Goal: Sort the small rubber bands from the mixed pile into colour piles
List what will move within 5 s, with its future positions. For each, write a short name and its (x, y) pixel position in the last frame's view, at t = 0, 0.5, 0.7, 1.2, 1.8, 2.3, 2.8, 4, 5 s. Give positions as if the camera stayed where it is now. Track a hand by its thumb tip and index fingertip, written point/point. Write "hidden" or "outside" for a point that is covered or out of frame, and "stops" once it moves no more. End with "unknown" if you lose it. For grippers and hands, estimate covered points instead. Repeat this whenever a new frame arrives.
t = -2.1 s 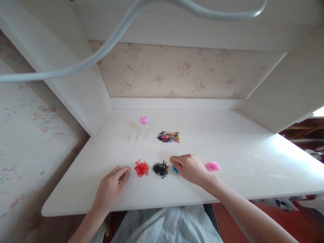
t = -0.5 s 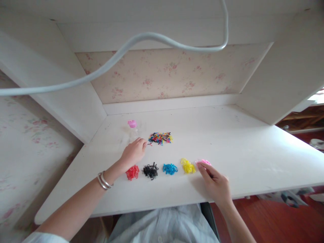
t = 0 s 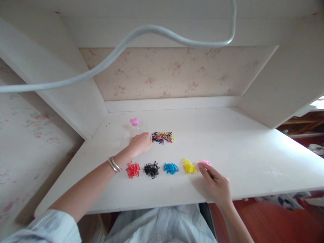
black rubber band: hidden (155, 146) (153, 161) (151, 163) hidden hidden hidden hidden hidden
red rubber band: hidden hidden (151, 146) (151, 146) (141, 154) (130, 162) (131, 163) (141, 166) (141, 166)
left hand: (151, 137)/(149, 140) (153, 144)/(153, 149) (153, 158)/(152, 163) (139, 156)/(140, 162) (111, 174)/(115, 173) (112, 173)/(115, 173) (113, 172)/(116, 172) (115, 171)/(118, 171) (152, 141)/(151, 139)
right hand: (201, 168)/(199, 165) (201, 168)/(199, 165) (201, 168)/(199, 165) (187, 160)/(185, 160) (151, 147)/(154, 150) (134, 161)/(133, 163) (136, 161)/(134, 163) (151, 158)/(146, 158) (190, 179)/(185, 174)

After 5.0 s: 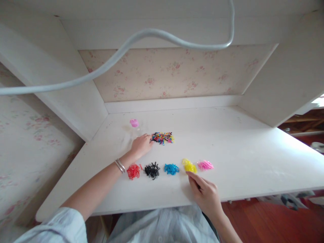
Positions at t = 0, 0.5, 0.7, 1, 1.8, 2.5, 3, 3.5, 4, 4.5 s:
black rubber band: hidden hidden hidden (151, 139) (156, 163) (149, 166) hidden hidden hidden hidden
blue rubber band: hidden hidden hidden hidden hidden hidden hidden hidden (164, 142) (169, 159)
left hand: (153, 141)/(152, 139) (151, 141)/(151, 140) (151, 141)/(152, 140) (149, 139)/(149, 141) (154, 161)/(153, 164) (145, 168)/(146, 170) (138, 161)/(141, 159) (112, 175)/(113, 173) (113, 174)/(115, 172) (114, 174)/(116, 172)
right hand: (191, 179)/(186, 175) (191, 179)/(186, 174) (191, 179)/(186, 175) (191, 179)/(186, 175) (191, 179)/(186, 174) (190, 179)/(186, 174) (191, 175)/(187, 172) (165, 147)/(165, 147) (166, 143)/(168, 147) (173, 156)/(173, 161)

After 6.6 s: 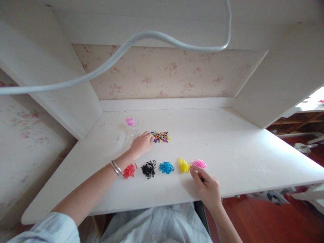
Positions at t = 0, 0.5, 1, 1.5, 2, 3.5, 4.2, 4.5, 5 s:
pink rubber band: (154, 138) (182, 154) (195, 158) (192, 159) hidden hidden hidden hidden hidden
pink rubber band: hidden hidden hidden hidden (164, 141) (195, 158) hidden hidden hidden
left hand: (154, 138)/(153, 140) (179, 151)/(180, 153) (194, 158)/(194, 160) unknown
right hand: (192, 171)/(190, 169) (192, 170)/(190, 169) (192, 171)/(190, 169) (192, 170)/(189, 168) (165, 145)/(165, 144) (196, 156)/(195, 158) (203, 152)/(201, 154) (211, 158)/(208, 156) (216, 157)/(213, 155)

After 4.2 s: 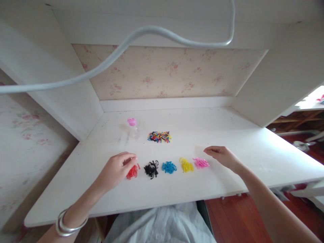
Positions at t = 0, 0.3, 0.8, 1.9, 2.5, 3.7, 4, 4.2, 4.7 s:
yellow rubber band: hidden hidden hidden (166, 138) (181, 152) hidden hidden hidden hidden
black rubber band: hidden hidden hidden hidden hidden (159, 140) (157, 146) (151, 162) hidden
left hand: (135, 159)/(138, 161) (156, 151)/(156, 153) (164, 141)/(162, 141) (165, 138)/(165, 139) (179, 150)/(179, 155) unknown
right hand: (205, 152)/(203, 153) (213, 157)/(211, 156) (218, 157)/(216, 154) (218, 157)/(216, 154) (219, 156)/(216, 154) (161, 140)/(163, 144) (161, 144)/(162, 149) (154, 159)/(154, 164) (168, 155)/(169, 162)

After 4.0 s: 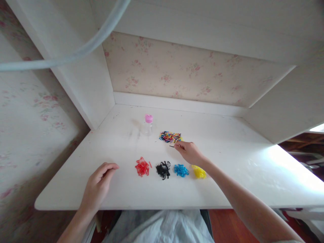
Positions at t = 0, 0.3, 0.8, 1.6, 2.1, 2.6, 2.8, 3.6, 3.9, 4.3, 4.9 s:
black rubber band: (172, 146) (166, 162) hidden hidden hidden hidden hidden hidden hidden hidden hidden
black rubber band: hidden hidden hidden hidden hidden hidden hidden hidden (168, 142) (163, 160) (161, 159)
left hand: (115, 168)/(117, 169) (117, 168)/(119, 169) (120, 166)/(121, 166) (170, 142)/(168, 142) (169, 141)/(167, 140) (169, 140)/(167, 141) (170, 141)/(168, 141) (172, 141)/(170, 142) (170, 145)/(169, 147) (165, 159)/(164, 162) (125, 164)/(125, 163)
right hand: (176, 146)/(176, 151) (170, 160)/(168, 165) (188, 159)/(186, 165) (229, 173)/(226, 172) (227, 173)/(225, 171) (227, 173)/(225, 171) (227, 173)/(224, 171) (227, 173)/(224, 171) (227, 173)/(225, 171) (228, 173)/(225, 171) (194, 151)/(191, 151)

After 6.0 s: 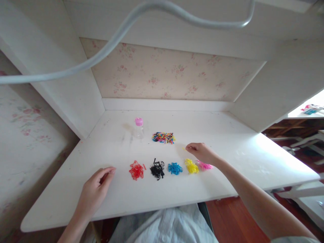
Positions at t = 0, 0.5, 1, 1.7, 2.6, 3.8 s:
yellow rubber band: (186, 149) (193, 159) hidden hidden hidden hidden
left hand: (113, 172)/(114, 171) (118, 170)/(118, 169) (165, 153)/(165, 155) (173, 141)/(171, 143) (163, 142)/(162, 142) (126, 164)/(130, 164)
right hand: (189, 148)/(187, 152) (197, 157)/(197, 165) (219, 162)/(216, 161) (220, 164)/(217, 162) (218, 164)/(216, 162) (177, 150)/(175, 152)

